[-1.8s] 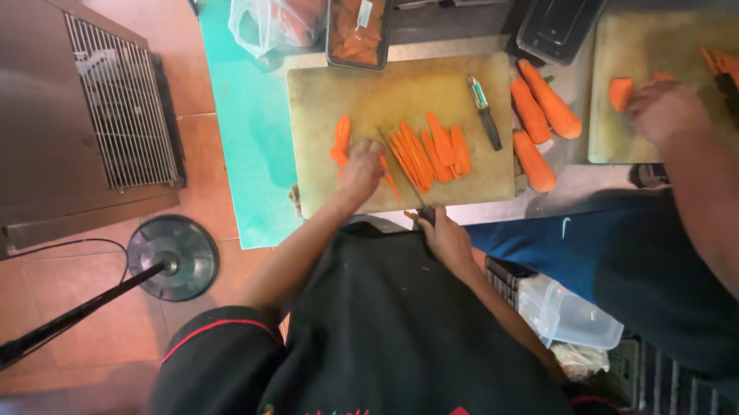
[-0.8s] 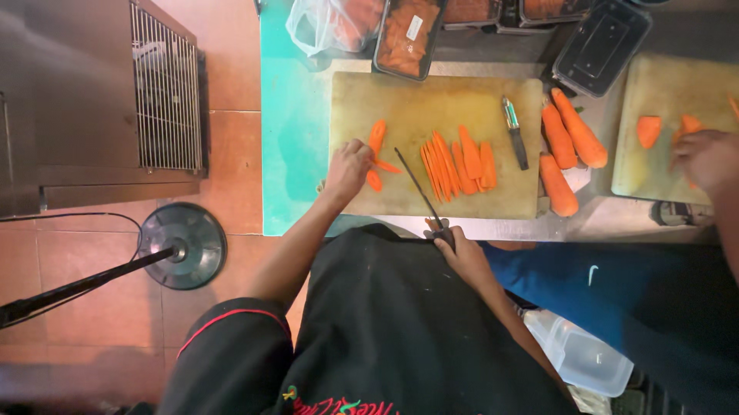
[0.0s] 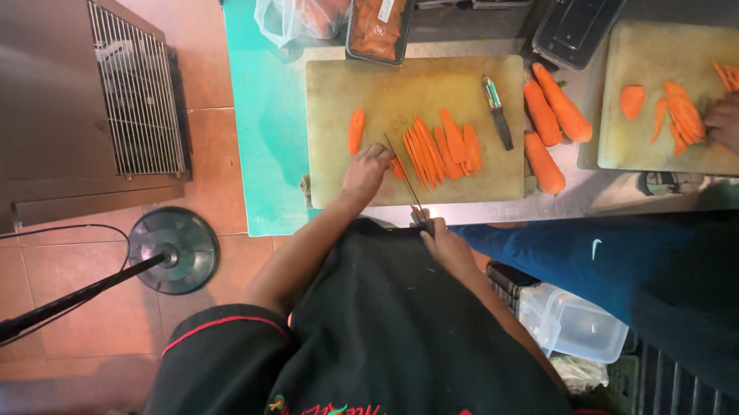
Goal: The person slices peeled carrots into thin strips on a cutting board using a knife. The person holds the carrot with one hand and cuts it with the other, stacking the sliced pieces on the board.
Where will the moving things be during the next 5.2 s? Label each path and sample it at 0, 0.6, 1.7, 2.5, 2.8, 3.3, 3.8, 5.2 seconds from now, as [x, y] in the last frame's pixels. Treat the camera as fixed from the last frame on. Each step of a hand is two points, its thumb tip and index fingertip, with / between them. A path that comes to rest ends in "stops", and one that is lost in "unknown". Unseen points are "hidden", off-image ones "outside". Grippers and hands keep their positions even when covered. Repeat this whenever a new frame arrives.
kitchen knife with dark handle: [411, 189] [412, 194] [417, 191] [431, 206] [426, 191] [427, 193] [417, 194] [427, 186]
right hand: [424, 234]/[438, 225] [423, 232]/[437, 225] [427, 232]/[442, 226] [455, 256]/[466, 253] [437, 232]/[454, 229] [437, 232]/[452, 228] [431, 233]/[444, 225] [435, 228]/[446, 224]

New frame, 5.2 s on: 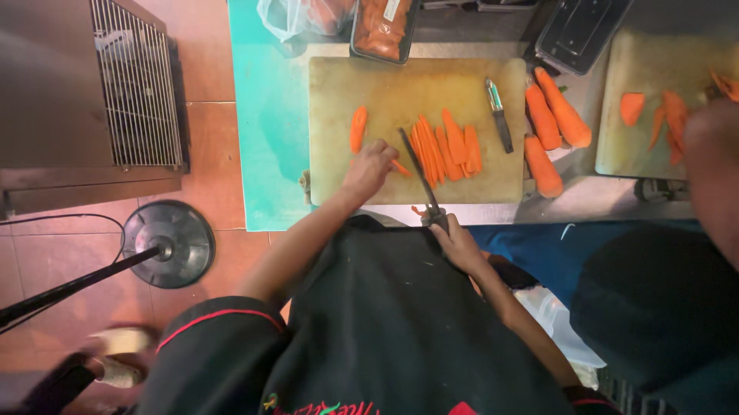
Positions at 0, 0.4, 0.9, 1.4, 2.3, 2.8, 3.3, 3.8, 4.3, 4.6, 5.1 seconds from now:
kitchen knife with dark handle: [425, 184] [416, 191] [417, 192] [420, 193] [419, 194] [420, 195] [422, 189] [440, 184] [414, 190] [419, 194] [410, 194]
short carrot slice: [349, 167] [349, 167] [349, 167] [349, 167] [349, 167] [349, 167] [349, 167] [349, 167] [365, 171] [402, 175] [398, 178]
left hand: [390, 168]/[393, 158] [389, 166]/[396, 161] [391, 161]/[395, 157] [388, 157]/[393, 152] [387, 150]/[385, 148] [397, 144]/[382, 138] [394, 172]/[397, 161] [395, 170]/[399, 162] [355, 178]/[358, 165] [385, 177]/[396, 171] [385, 174]/[393, 172]

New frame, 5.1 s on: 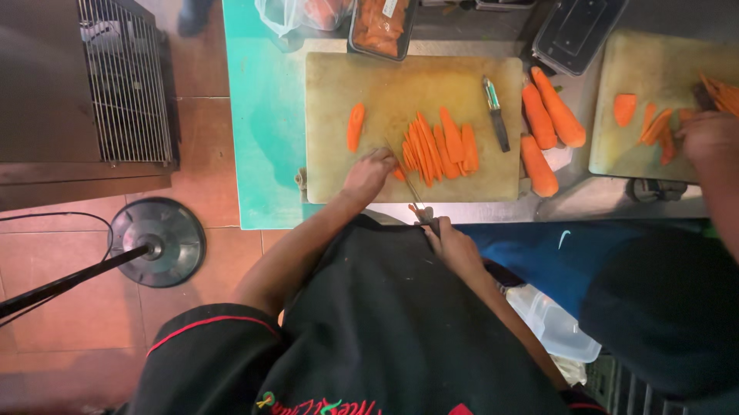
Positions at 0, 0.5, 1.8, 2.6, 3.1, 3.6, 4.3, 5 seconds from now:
kitchen knife with dark handle: [411, 190] [413, 192] [411, 191] [409, 191] [408, 191] [421, 178] [411, 190] [411, 193]
left hand: [387, 170]/[395, 168] [390, 169]/[394, 167] [382, 168]/[394, 165] [381, 170]/[390, 163] [382, 169]/[391, 163] [381, 170]/[392, 164] [384, 164]/[390, 158] [392, 153]/[385, 150]

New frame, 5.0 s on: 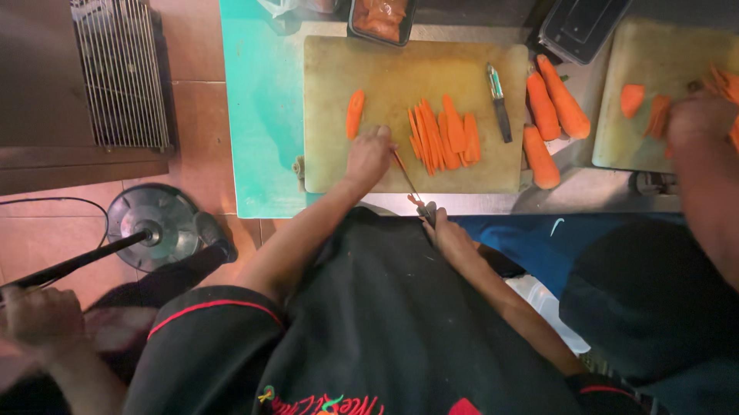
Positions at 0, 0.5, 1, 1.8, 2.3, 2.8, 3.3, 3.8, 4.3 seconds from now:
kitchen knife with dark handle: [411, 184] [428, 174] [430, 173] [419, 167] [411, 171] [411, 177] [406, 180] [414, 177] [413, 178]
short carrot slice: [396, 156] [404, 165] [414, 148] hidden hidden hidden hidden hidden hidden
long wide carrot slice: [354, 114] [354, 114] [354, 114] [392, 158] [400, 162] stops
left hand: [392, 143]/[385, 140] [398, 162]/[399, 158] [397, 140]/[397, 135] [383, 157]/[385, 143] [388, 155]/[387, 153] [388, 153]/[388, 152] [397, 135]/[383, 133] [396, 133]/[393, 132] [391, 162]/[394, 150]
right hand: [425, 226]/[441, 219] [436, 218]/[451, 213] [440, 223]/[453, 221] [426, 215]/[439, 209] [420, 215]/[436, 211] [421, 220]/[436, 215] stops

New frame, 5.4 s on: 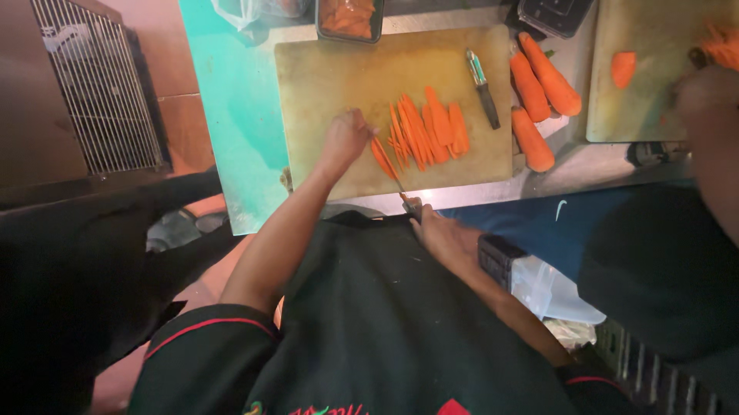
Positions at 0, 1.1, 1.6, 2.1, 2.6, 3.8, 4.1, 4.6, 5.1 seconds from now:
kitchen knife with dark handle: [397, 179] [405, 173] [401, 173] [404, 177] [402, 180] [406, 187] [410, 192] [404, 172] [413, 168]
long wide carrot slice: [382, 159] [392, 159] [391, 158] [389, 155] [381, 161] [396, 149] hidden hidden hidden
left hand: [377, 129]/[360, 124] [376, 151]/[382, 147] [379, 150]/[381, 145] [389, 131]/[373, 130] [380, 139]/[369, 137] [384, 147]/[381, 144] [387, 149]/[386, 146] [386, 141]/[382, 136] [390, 136]/[390, 128]
right hand: [413, 222]/[427, 215] [418, 217]/[431, 208] [414, 218]/[429, 211] [413, 218]/[429, 213] [414, 218]/[427, 212] [444, 163]/[452, 161] [419, 213]/[416, 204] [411, 208]/[416, 197] [420, 207]/[433, 204]

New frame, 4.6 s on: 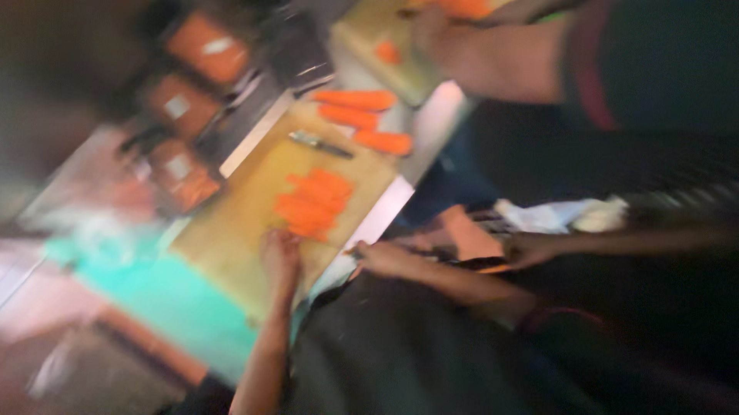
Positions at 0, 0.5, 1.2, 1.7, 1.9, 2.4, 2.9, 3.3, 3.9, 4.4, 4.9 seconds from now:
kitchen knife with dark handle: [330, 244] [328, 239] [362, 189] [325, 236] [320, 233] [316, 241] [319, 246] [319, 247] [330, 250] [325, 244] [326, 246]
long tapered carrot slice: [315, 186] [315, 186] [284, 213] [258, 233] [278, 250] [295, 242] [305, 243] [308, 243] [314, 245] [307, 248] [311, 240]
left hand: [295, 239]/[290, 238] [292, 234]/[287, 230] [309, 195]/[313, 186] [256, 248]/[258, 237] [276, 272]/[276, 258] [304, 255]/[290, 246] [296, 251]/[289, 240] [299, 250]/[291, 239] [292, 227]/[279, 229] [300, 249]/[282, 241] [295, 239]/[285, 232]
right hand: [358, 263]/[356, 251] [357, 259]/[366, 247] [377, 228]/[384, 227] [362, 261]/[368, 248] [358, 256]/[368, 244] [350, 263]/[358, 249] [353, 270]/[349, 249] [351, 270]/[347, 250] [358, 273]/[361, 248] [355, 269]/[362, 255] [355, 275]/[366, 261]

